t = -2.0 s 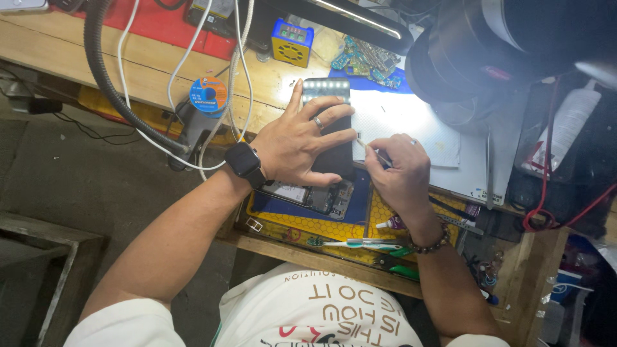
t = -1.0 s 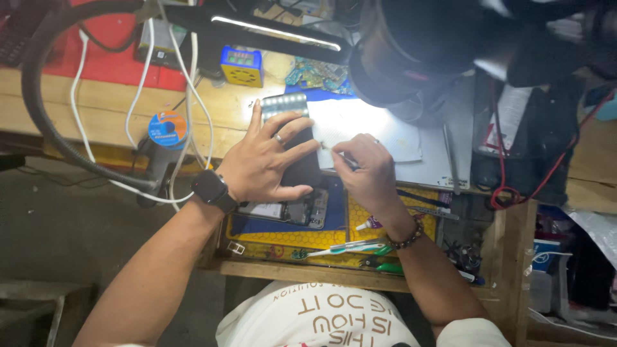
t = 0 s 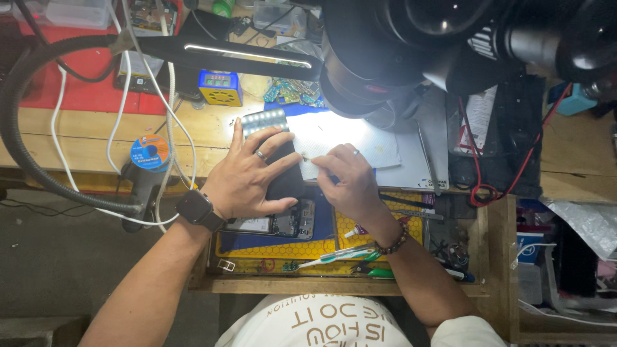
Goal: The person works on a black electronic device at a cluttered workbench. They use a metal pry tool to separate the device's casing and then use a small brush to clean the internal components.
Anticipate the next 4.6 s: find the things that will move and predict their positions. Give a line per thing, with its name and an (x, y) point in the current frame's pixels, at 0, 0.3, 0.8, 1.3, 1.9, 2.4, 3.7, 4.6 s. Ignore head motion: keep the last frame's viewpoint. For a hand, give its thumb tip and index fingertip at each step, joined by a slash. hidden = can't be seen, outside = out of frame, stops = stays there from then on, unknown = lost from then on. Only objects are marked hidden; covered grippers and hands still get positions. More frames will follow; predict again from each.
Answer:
left hand: (292, 204)/(298, 157) (290, 204)/(297, 157) (290, 205)/(296, 157) (289, 205)/(295, 158) (291, 203)/(292, 156) (291, 202)/(292, 156) (290, 201)/(284, 147) (291, 202)/(293, 157)

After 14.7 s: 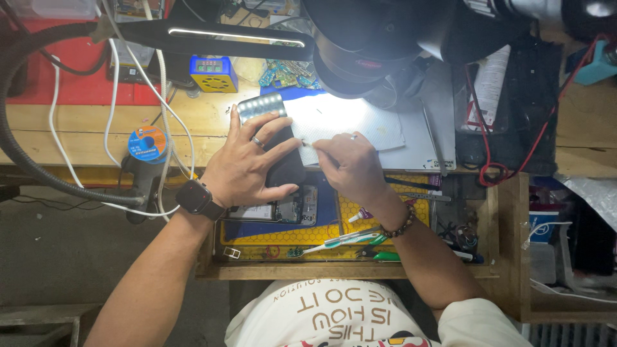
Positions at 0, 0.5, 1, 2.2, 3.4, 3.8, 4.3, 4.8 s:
right hand: (319, 152)/(315, 146) (318, 153)/(314, 148) (318, 153)/(315, 149) (318, 148)/(315, 145) (315, 159)/(315, 161) stops

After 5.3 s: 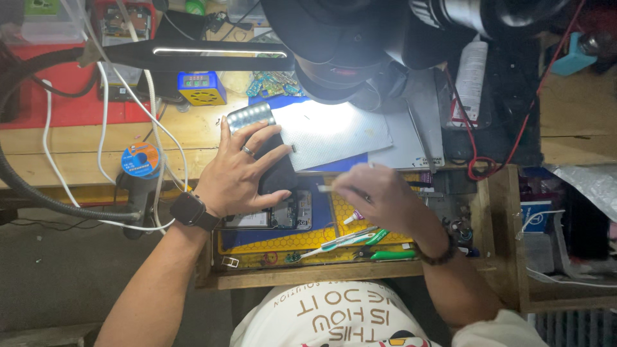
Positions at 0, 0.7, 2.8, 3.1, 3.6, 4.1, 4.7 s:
black phone screen panel: (261, 148) (256, 153) (267, 144) (267, 144) (253, 141) (256, 140) (249, 137)
thin metal pry tool: (341, 190) (394, 222) (382, 235) (382, 232) (389, 219) (368, 190) hidden
left hand: (287, 196)/(288, 149) (288, 183)/(282, 141) (347, 303)/(330, 322) (334, 283)/(317, 300) (285, 183)/(270, 163) (277, 183)/(274, 166) (273, 180)/(266, 163)
right hand: (340, 194)/(339, 189) (391, 222)/(391, 215) (378, 234)/(380, 227) (379, 232)/(382, 226) (380, 216)/(384, 213) (358, 189)/(362, 185) (321, 174)/(318, 154)

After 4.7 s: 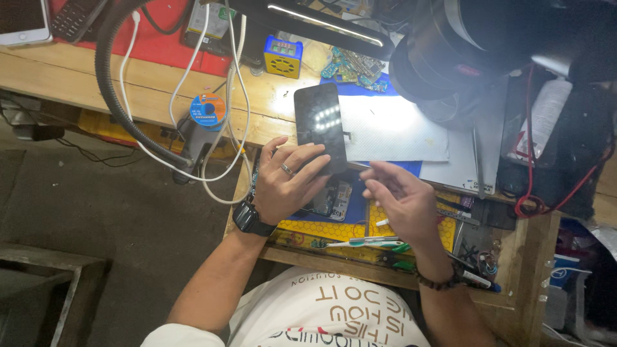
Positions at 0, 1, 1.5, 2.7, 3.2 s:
black phone screen panel: (320, 130) (321, 129) (322, 130) (312, 125) (339, 170)
left hand: (324, 175)/(326, 159) (322, 176)/(324, 158) (323, 176)/(325, 158) (298, 156)/(305, 142) (304, 141)/(299, 127)
right hand: (372, 182)/(373, 162) (353, 134)/(355, 121) (350, 137)/(351, 127) (348, 146)/(357, 110) (373, 171)/(374, 154)

